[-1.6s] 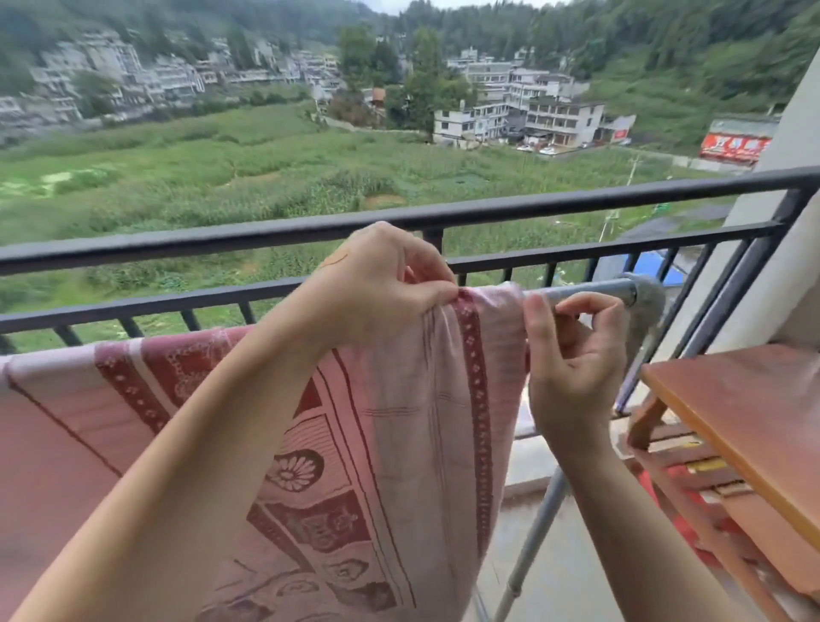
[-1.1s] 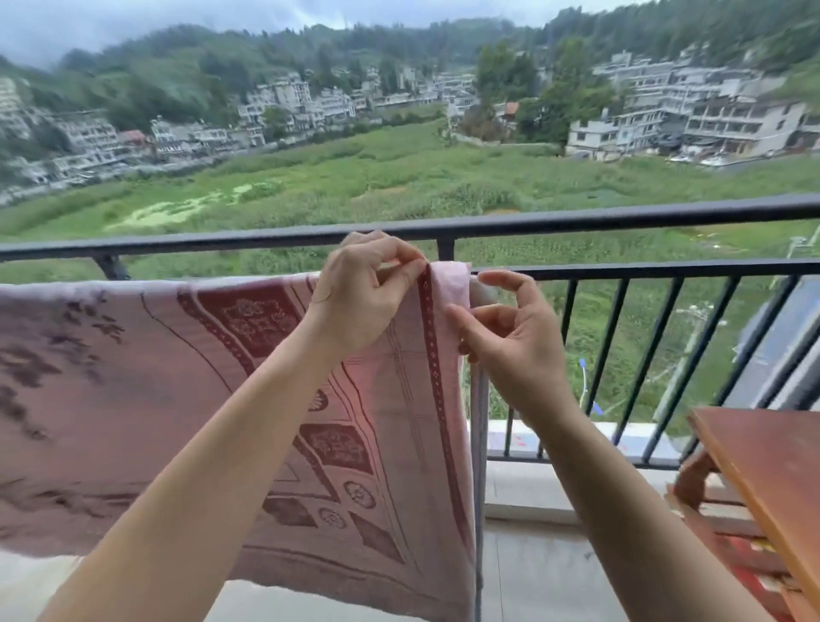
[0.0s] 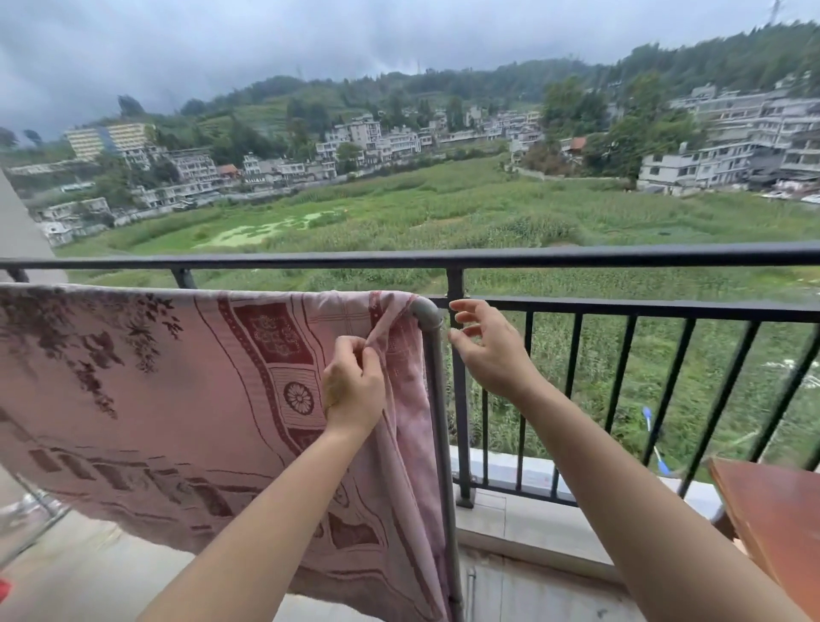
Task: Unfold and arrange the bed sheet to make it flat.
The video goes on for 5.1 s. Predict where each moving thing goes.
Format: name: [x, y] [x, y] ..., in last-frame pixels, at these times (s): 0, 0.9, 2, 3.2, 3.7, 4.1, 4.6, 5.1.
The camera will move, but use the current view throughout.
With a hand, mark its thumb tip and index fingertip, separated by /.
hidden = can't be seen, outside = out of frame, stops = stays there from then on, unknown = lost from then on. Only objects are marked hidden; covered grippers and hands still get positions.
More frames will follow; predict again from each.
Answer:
pink patterned bed sheet: [218, 430] [172, 386] [111, 374] [192, 364] [285, 412] [259, 417] [211, 423] [158, 407]
left hand: [366, 344]/[370, 351] [233, 233]/[227, 241] [185, 268]/[190, 280] [413, 285]/[416, 302] [320, 293]/[321, 295] [280, 300]/[279, 290] [205, 314]/[211, 282] [148, 314]/[147, 282]
right hand: [449, 328]/[451, 304] [321, 248]/[319, 260] [241, 282]/[238, 268] [436, 258]/[416, 251] [411, 287]/[416, 314] [368, 285]/[369, 287] [261, 298]/[284, 269] [182, 298]/[233, 282]

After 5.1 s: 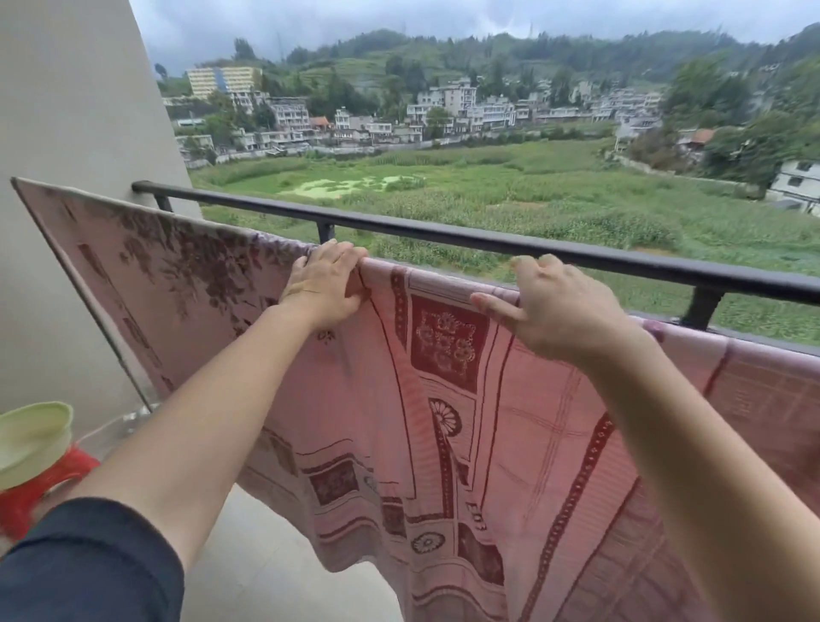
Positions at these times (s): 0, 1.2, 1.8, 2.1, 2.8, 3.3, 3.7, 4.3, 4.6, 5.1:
pink patterned bed sheet: [384, 430] [152, 294] [98, 266] [92, 249] [47, 232] [58, 236] [58, 243] [57, 243] [34, 240] [59, 255]
left hand: [362, 292]/[363, 249] [112, 223]/[112, 200] [11, 225]/[2, 217] [4, 200]/[1, 197] outside/[1, 172] outside [13, 178]/[30, 188] [16, 180]/[16, 191] [25, 157]/[44, 172] [51, 184]/[68, 192]
right hand: [472, 297]/[516, 278] [139, 221]/[171, 210] [49, 189]/[74, 194] [32, 179]/[56, 186] [17, 174]/[22, 178] [12, 164]/[21, 167] [20, 169]/[37, 181] [15, 184]/[44, 189] [46, 176]/[66, 192] [95, 206]/[99, 186]

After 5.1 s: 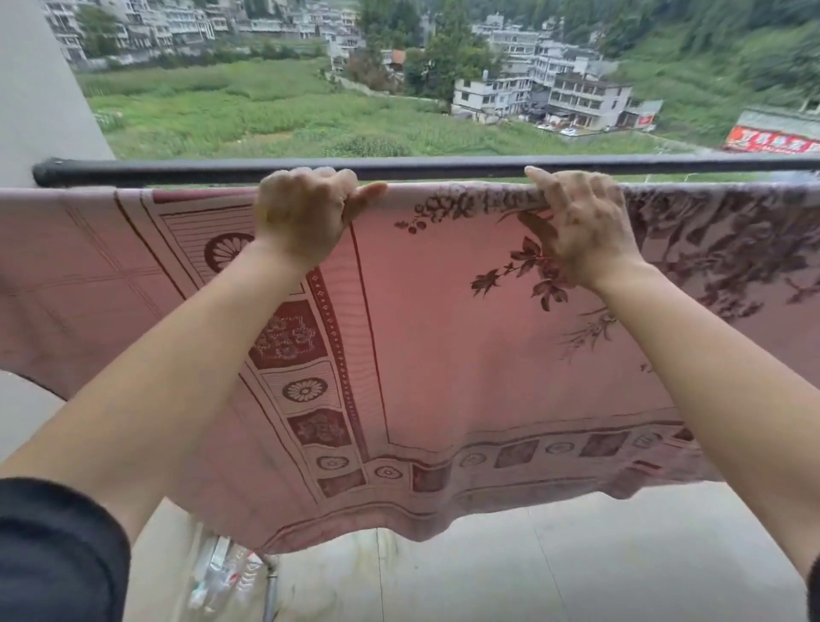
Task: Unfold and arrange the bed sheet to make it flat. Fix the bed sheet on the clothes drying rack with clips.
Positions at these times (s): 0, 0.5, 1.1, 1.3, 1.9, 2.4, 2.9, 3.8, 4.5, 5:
pink patterned bed sheet: [448, 353] [607, 385] [566, 299] [566, 299] [566, 299] [566, 299] [566, 299] outside outside outside
left hand: [379, 186]/[335, 204] [498, 213]/[452, 177] outside outside outside outside outside outside outside outside
right hand: [533, 214]/[537, 166] [674, 312]/[689, 256] outside outside outside outside outside outside outside outside

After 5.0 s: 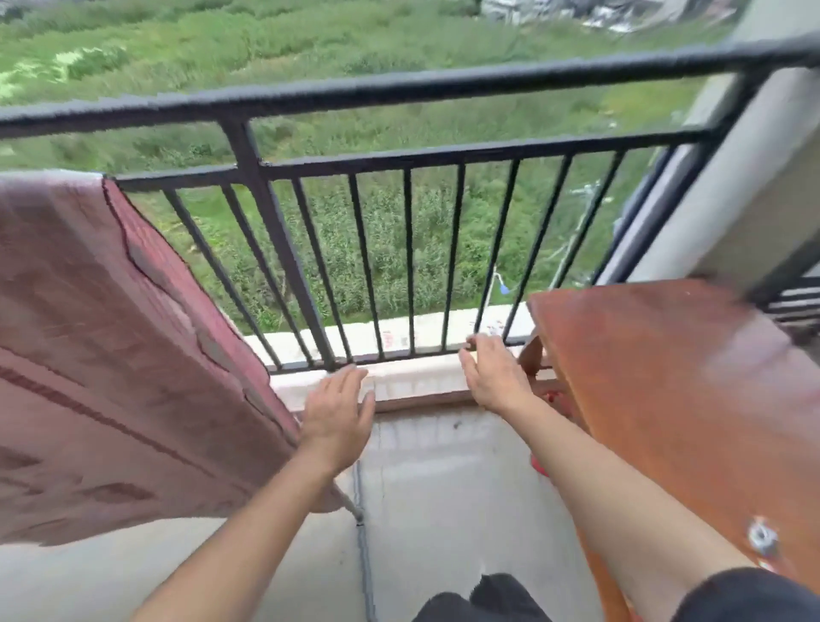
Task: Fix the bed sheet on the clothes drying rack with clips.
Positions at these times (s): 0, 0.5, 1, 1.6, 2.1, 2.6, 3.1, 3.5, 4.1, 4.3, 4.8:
pink patterned bed sheet: [115, 372] [115, 372] [115, 372] [115, 372] [115, 372] outside outside outside outside outside outside
white plastic clip: [762, 536] [762, 536] [775, 546] [752, 504] [542, 361] [321, 336] [306, 306] [299, 316] [278, 330] [262, 327] [253, 336]
left hand: [371, 391]/[363, 371] [676, 473]/[679, 426] [698, 513]/[693, 483] [664, 480]/[651, 454] [461, 378]/[448, 339] [268, 389]/[255, 368] [272, 353]/[241, 308] [152, 274]/[163, 297] [207, 303]/[205, 300] [216, 305]/[218, 303] [210, 292]/[215, 303]
right hand: [464, 350]/[469, 344] [799, 570]/outside [777, 545]/[796, 533] [756, 498]/[769, 485] [543, 364]/[545, 355] [325, 338]/[335, 323] [322, 304]/[325, 290] [318, 316]/[320, 300] [300, 331]/[303, 317] [282, 329]/[284, 315] [266, 347]/[275, 317]

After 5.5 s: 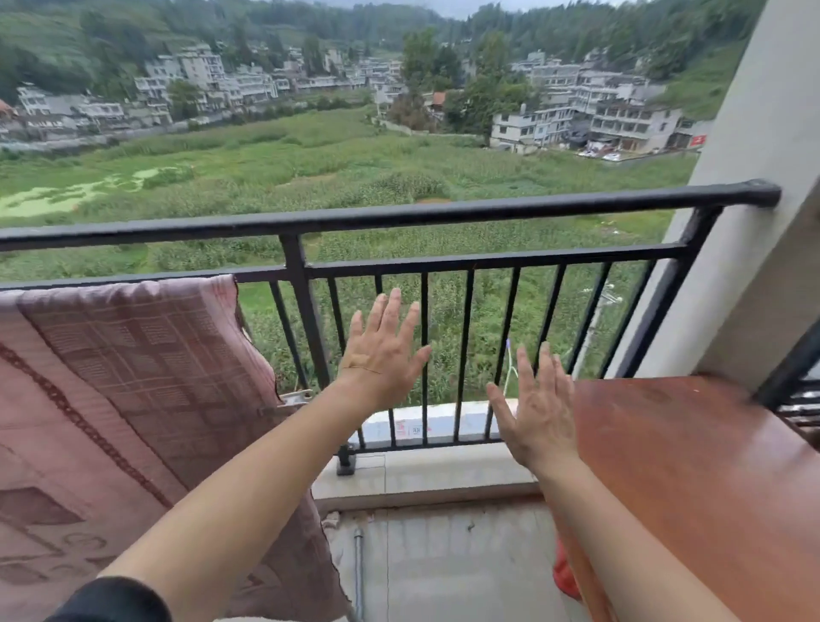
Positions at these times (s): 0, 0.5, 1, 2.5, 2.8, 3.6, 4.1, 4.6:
pink patterned bed sheet: [128, 430] hidden hidden [120, 434] [132, 473] [192, 504] [180, 501] [167, 499]
white plastic clip: hidden hidden outside [408, 495] [401, 510] [369, 527] [345, 517] [349, 516]
left hand: [429, 343]/[414, 299] [683, 525]/[676, 474] outside/[733, 612] [333, 566]/[343, 537] [348, 528]/[349, 497] [363, 514]/[343, 514] [347, 510]/[345, 503] [340, 499]/[341, 492]
right hand: [494, 384]/[525, 346] outside outside [419, 503]/[419, 499] [411, 516]/[410, 512] [383, 526]/[382, 526] [358, 513]/[357, 520] [353, 523]/[362, 488]

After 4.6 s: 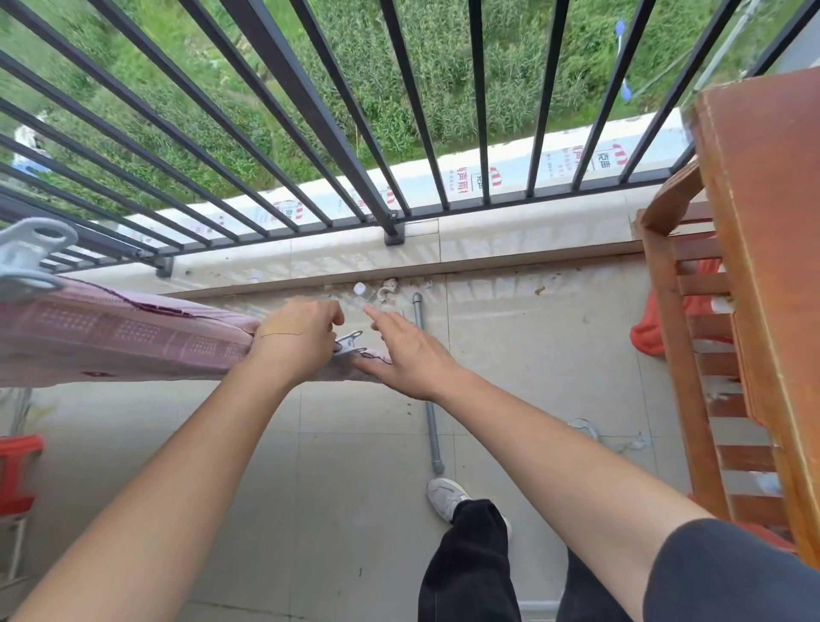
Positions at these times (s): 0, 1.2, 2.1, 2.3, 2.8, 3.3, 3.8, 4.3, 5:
pink patterned bed sheet: [128, 336] hidden [107, 194] stops
white plastic clip: outside outside outside [742, 365] [78, 557] outside outside outside outside
left hand: [333, 331]/[336, 319] outside [805, 433]/[785, 379] [622, 403]/[589, 356] outside outside outside outside outside
right hand: [358, 357]/[369, 307] outside outside [737, 380]/[731, 347] [58, 614]/[50, 569] outside outside outside outside

